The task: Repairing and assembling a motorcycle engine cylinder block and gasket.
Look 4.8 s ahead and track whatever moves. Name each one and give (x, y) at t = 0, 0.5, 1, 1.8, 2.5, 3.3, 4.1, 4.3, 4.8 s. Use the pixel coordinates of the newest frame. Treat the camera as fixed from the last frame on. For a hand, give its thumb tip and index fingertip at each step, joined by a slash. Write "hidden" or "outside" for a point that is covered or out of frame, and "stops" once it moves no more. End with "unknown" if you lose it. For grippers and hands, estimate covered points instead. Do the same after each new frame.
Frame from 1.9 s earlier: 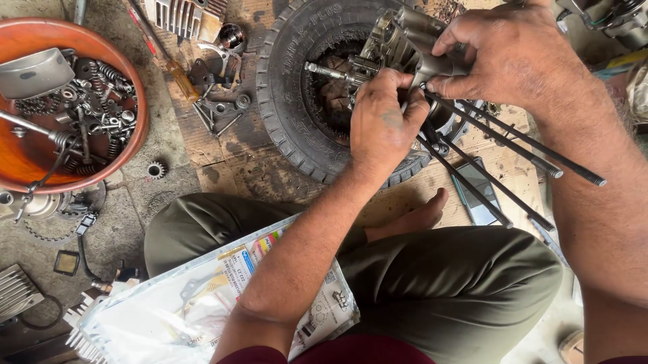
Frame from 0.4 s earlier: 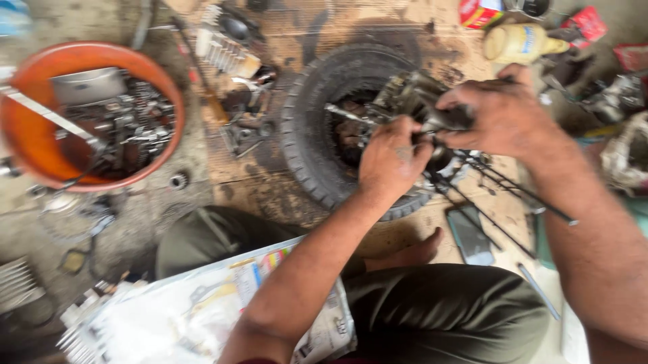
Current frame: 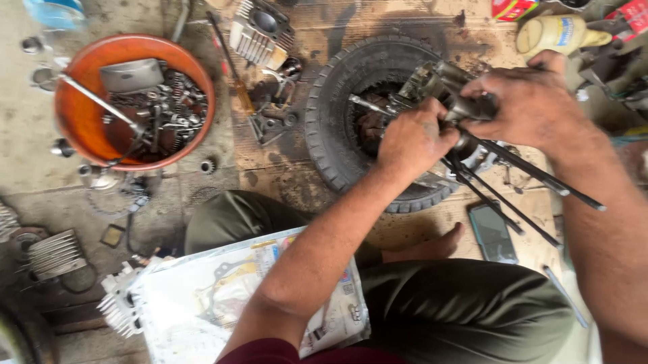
grey cylinder base gasket: (458, 140) (455, 137) (456, 130) (454, 128) (454, 131) (497, 159) stops
left hand: (454, 132)/(440, 119) (449, 136)/(435, 116) (449, 135)/(439, 116) (446, 137)/(435, 119) (442, 135)/(434, 121) (539, 167)/(555, 140) (570, 189)/(561, 176) (573, 206)/(577, 184) (547, 235)/(538, 214)
right hand: (470, 134)/(473, 98) (464, 136)/(465, 98) (469, 127)/(464, 91) (464, 133)/(460, 96) (464, 134)/(460, 99) (626, 192)/(616, 169) (595, 197)/(615, 200) outside (562, 249)/(573, 238)

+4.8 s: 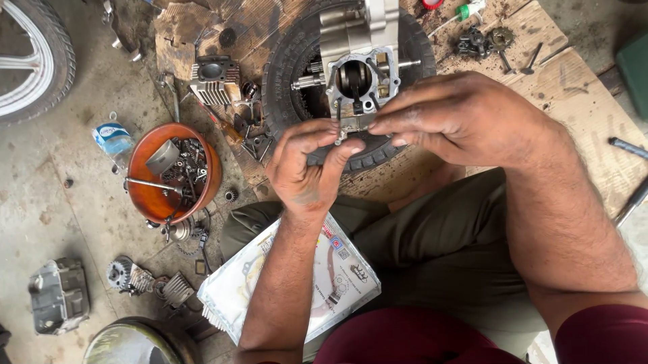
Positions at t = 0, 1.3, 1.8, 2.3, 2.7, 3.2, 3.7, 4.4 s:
left hand: (361, 145)/(331, 137) (261, 213)/(256, 205) (259, 214)/(258, 210) (261, 211)/(260, 209) (260, 218)/(260, 213) (266, 216)/(265, 211) (262, 215)/(259, 207) (304, 196)/(293, 176)
right hand: (404, 143)/(379, 136) (383, 95)/(375, 76) (407, 81)/(406, 67) unknown

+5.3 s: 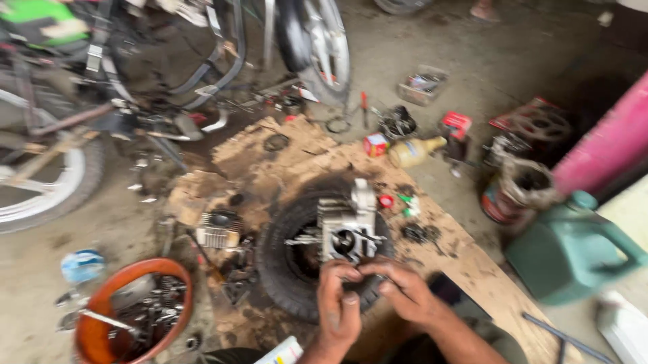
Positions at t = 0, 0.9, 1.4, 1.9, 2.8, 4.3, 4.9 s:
left hand: (355, 291)/(355, 276) (331, 262)/(338, 252) (341, 243)/(345, 230) (352, 236)/(351, 227) (346, 232)/(345, 221) (350, 236)/(353, 217) (353, 230)/(352, 215)
right hand: (381, 286)/(366, 272) (403, 254)/(396, 245) (359, 247)/(362, 231) (361, 243)/(362, 226) (375, 235)/(382, 228) (364, 244)/(369, 229) (365, 242)/(370, 225)

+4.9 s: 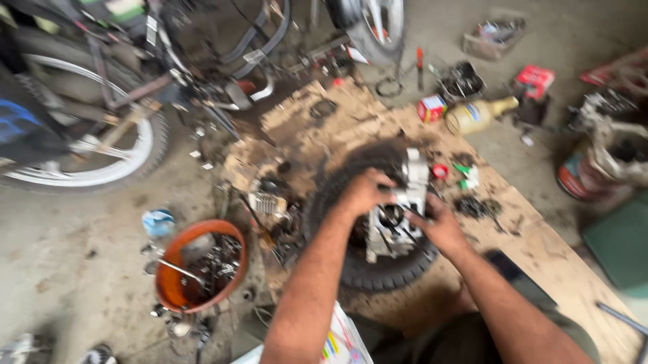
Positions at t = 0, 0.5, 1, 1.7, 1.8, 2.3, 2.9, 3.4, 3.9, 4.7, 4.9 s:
left hand: (393, 203)/(392, 187) (382, 203)/(391, 186) (383, 206)/(385, 203) (394, 215)/(387, 198) (394, 208)/(387, 198) (394, 209)/(388, 200) (393, 209)/(386, 199) (380, 212)/(370, 203) (381, 213)/(370, 202) (380, 220)/(366, 205) (379, 220)/(366, 212)
right hand: (405, 216)/(411, 198) (403, 219)/(410, 198) (399, 222)/(424, 186) (399, 213)/(407, 200) (397, 212)/(406, 201) (401, 212)/(406, 203) (398, 215)/(403, 202) (398, 215)/(403, 201) (397, 215)/(400, 203) (390, 216)/(393, 198) (387, 217)/(385, 204)

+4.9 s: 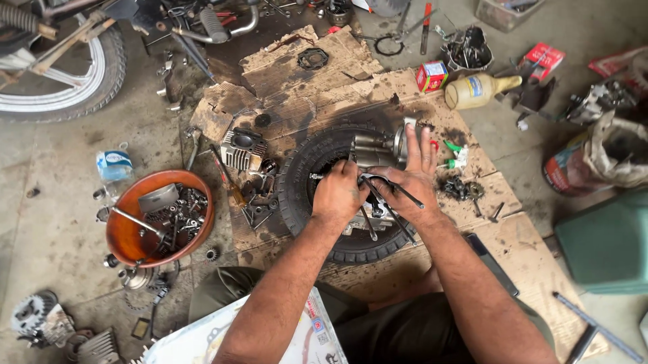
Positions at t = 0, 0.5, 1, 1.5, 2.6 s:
grey cylinder base gasket: (375, 192) (375, 189) (373, 187) (373, 190) (397, 214)
left hand: (364, 186)/(352, 176) (361, 187)/(351, 184) (363, 184)/(353, 183) (361, 189)/(349, 197) (365, 209)/(365, 200)
right hand: (373, 184)/(374, 171) (371, 181)/(371, 173) (370, 181)/(370, 174) (384, 188)/(394, 154) (437, 213)/(426, 199)

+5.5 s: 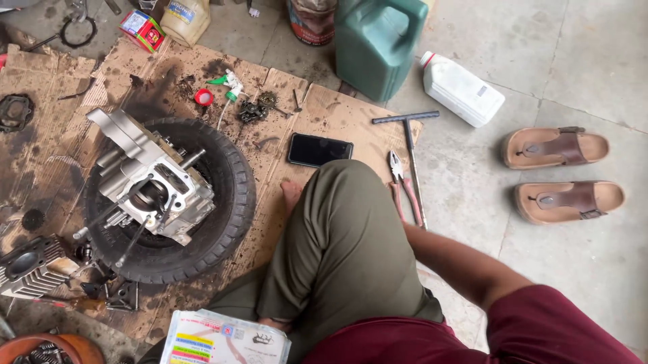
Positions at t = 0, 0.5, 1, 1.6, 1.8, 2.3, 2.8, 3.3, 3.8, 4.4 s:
right hand: (354, 195)/(361, 165) (317, 227)/(308, 203) (382, 170)/(372, 153) (351, 210)/(354, 183) (335, 230)/(345, 205) (308, 218)/(312, 206) (299, 178)/(308, 169) (312, 221)/(305, 203) (303, 216)/(305, 206) (337, 183)/(345, 174)

